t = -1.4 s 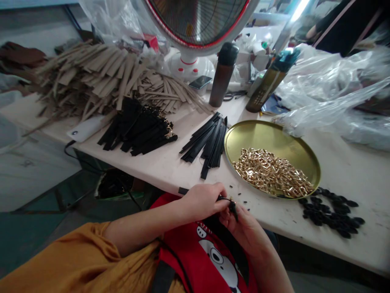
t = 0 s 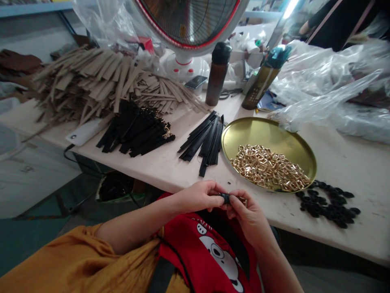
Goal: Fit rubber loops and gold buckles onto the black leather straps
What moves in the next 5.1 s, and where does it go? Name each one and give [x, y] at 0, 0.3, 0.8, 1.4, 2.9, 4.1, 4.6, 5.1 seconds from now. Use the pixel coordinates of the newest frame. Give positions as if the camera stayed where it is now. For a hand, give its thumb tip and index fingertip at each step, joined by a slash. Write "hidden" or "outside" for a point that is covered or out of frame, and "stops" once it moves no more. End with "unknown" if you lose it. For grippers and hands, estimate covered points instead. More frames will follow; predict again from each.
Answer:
black leather strap: [222, 197] [221, 200] [222, 203] [226, 211] [220, 208] [144, 145] hidden hidden
black leather strap: hidden hidden hidden hidden hidden hidden [194, 133] [235, 208]
gold buckle: [241, 199] [244, 209] [247, 212] [248, 215] [238, 213] [163, 129] hidden hidden
left hand: [225, 203]/[228, 197] [223, 202]/[227, 200] [222, 204]/[230, 203] [226, 213]/[224, 221] [220, 211]/[214, 220] [178, 146]/[176, 147] [188, 137]/[186, 135] [250, 236]/[248, 219]
right hand: [231, 198]/[231, 197] [229, 204]/[227, 206] [231, 208]/[228, 206] [233, 211]/[232, 209] [224, 206]/[220, 204] [225, 189]/[224, 182] [225, 188]/[223, 183] [225, 207]/[222, 201]

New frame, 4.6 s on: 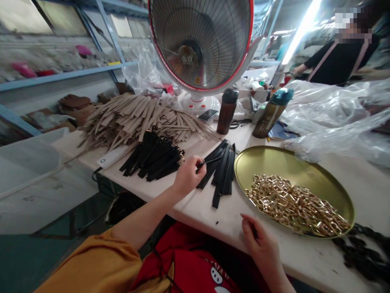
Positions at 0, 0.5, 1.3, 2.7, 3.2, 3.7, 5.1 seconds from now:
black leather strap: [208, 162] [257, 253] [231, 244] [254, 240] [252, 236] [262, 234] [218, 252]
black rubber loop: hidden hidden hidden hidden hidden outside [249, 236]
left hand: [203, 166]/[202, 164] outside/[273, 269] [235, 246]/[238, 258] [256, 249]/[251, 255] [252, 243]/[247, 249] [263, 243]/[257, 249] [242, 236]/[246, 254]
right hand: [243, 224]/[240, 217] [245, 249]/[240, 240] [275, 234]/[270, 234] [308, 247]/[314, 252] outside outside [252, 233]/[251, 224]

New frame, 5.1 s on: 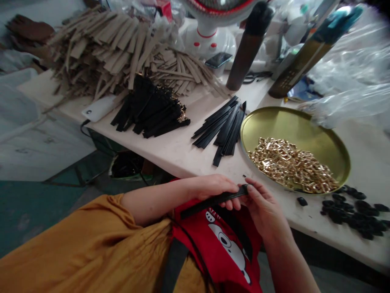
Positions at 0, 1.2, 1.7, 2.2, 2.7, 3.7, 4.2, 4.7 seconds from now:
black leather strap: [213, 201] [247, 175] [244, 166] [237, 182] [241, 177] [239, 177] [244, 181] [245, 189]
gold buckle: hidden hidden hidden [256, 168] [248, 184] [244, 177] [237, 182] [237, 189]
left hand: [239, 190]/[241, 203] [243, 177]/[238, 185] [241, 171]/[238, 178] [264, 166]/[258, 174] [251, 185]/[246, 186] [241, 181]/[240, 186] [242, 182]/[235, 188] [244, 193]/[236, 197]
right hand: [249, 188]/[248, 181] [269, 179]/[268, 171] [278, 160]/[278, 161] [263, 171]/[256, 164] [250, 191]/[249, 178] [250, 178]/[250, 176] [247, 183]/[244, 186] [250, 191]/[245, 196]

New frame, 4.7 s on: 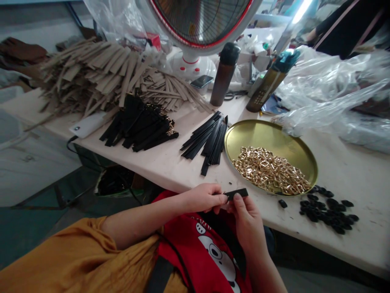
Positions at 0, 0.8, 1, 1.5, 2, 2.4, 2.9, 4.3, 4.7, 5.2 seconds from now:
black leather strap: [230, 195] [231, 197] [232, 192] [240, 190] [235, 200] [229, 205] [222, 199] [221, 187] [212, 190] [204, 189]
gold buckle: [223, 196] [224, 195] hidden hidden hidden hidden hidden [224, 188] [219, 192] [221, 188]
black rubber loop: [283, 203] [283, 203] [283, 202] [252, 194] [243, 203] [232, 206] [227, 199] hidden [220, 195] [209, 190]
left hand: [229, 200]/[222, 204] [236, 205]/[234, 197] [235, 196]/[230, 202] [245, 193]/[241, 199] [236, 203]/[235, 209] [229, 209]/[227, 212] [224, 201]/[221, 204] [221, 191]/[223, 184] [219, 193]/[213, 190] [210, 196]/[211, 189]
right hand: [235, 197]/[231, 203] [242, 209]/[238, 200] [285, 203]/[288, 201] [255, 194]/[248, 192] [246, 201]/[236, 194] [235, 205]/[226, 197] [231, 201]/[227, 196] [229, 187]/[224, 184] [222, 192]/[216, 188] [214, 186]/[220, 186]

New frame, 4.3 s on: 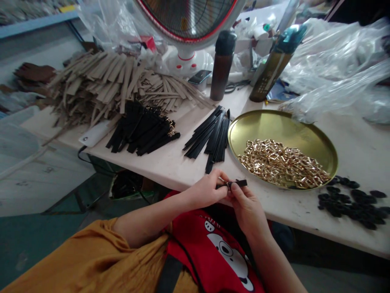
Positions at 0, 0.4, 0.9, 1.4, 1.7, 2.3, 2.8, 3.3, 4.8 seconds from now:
black leather strap: [227, 185] [216, 189] [207, 188] [206, 182] [207, 183] [212, 178] [200, 181] [160, 146] [160, 152]
gold buckle: [229, 186] [224, 191] [226, 186] [223, 182] [225, 183] [229, 177] [211, 176] hidden hidden
black rubber loop: hidden [225, 194] [213, 188] [210, 181] [210, 183] [218, 178] [204, 181] [167, 144] hidden
left hand: [227, 189]/[228, 182] [223, 191]/[218, 189] [214, 196]/[216, 187] [207, 187]/[210, 185] [207, 189]/[210, 189] [219, 183]/[217, 186] [205, 186]/[202, 194] [165, 148]/[165, 149] [177, 151]/[169, 152]
right hand: [235, 185]/[230, 182] [227, 191]/[221, 186] [218, 184]/[225, 183] [215, 180]/[213, 179] [216, 183]/[213, 182] [222, 176]/[216, 176] [208, 178]/[200, 173] [212, 167]/[211, 160] [327, 181]/[327, 172]

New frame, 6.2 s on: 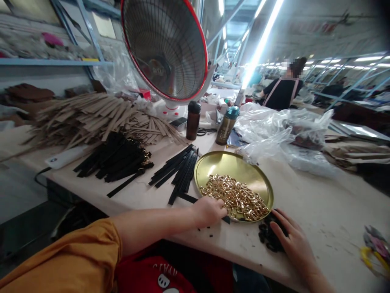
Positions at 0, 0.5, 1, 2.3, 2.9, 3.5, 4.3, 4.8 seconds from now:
black leather strap: [202, 206] [207, 211] [199, 218] [146, 210] [157, 231] [159, 227] stops
pile of black rubber loops: [272, 232] [257, 230] [242, 226] [190, 191] stops
round gold tray of buckles: [233, 186] [234, 177] stops
left hand: [219, 212]/[219, 213] [234, 224]/[228, 214] [240, 253]/[232, 216] [179, 205]/[182, 191] [171, 220]/[176, 218] [171, 218]/[175, 217] [168, 220]/[174, 219] [167, 220]/[173, 219]
right hand: [272, 224]/[271, 211] [256, 216]/[259, 207] [243, 216]/[250, 210] [188, 205]/[189, 202] [214, 196]/[214, 194] [220, 190]/[222, 191] [199, 195]/[198, 192] [193, 200]/[193, 198]

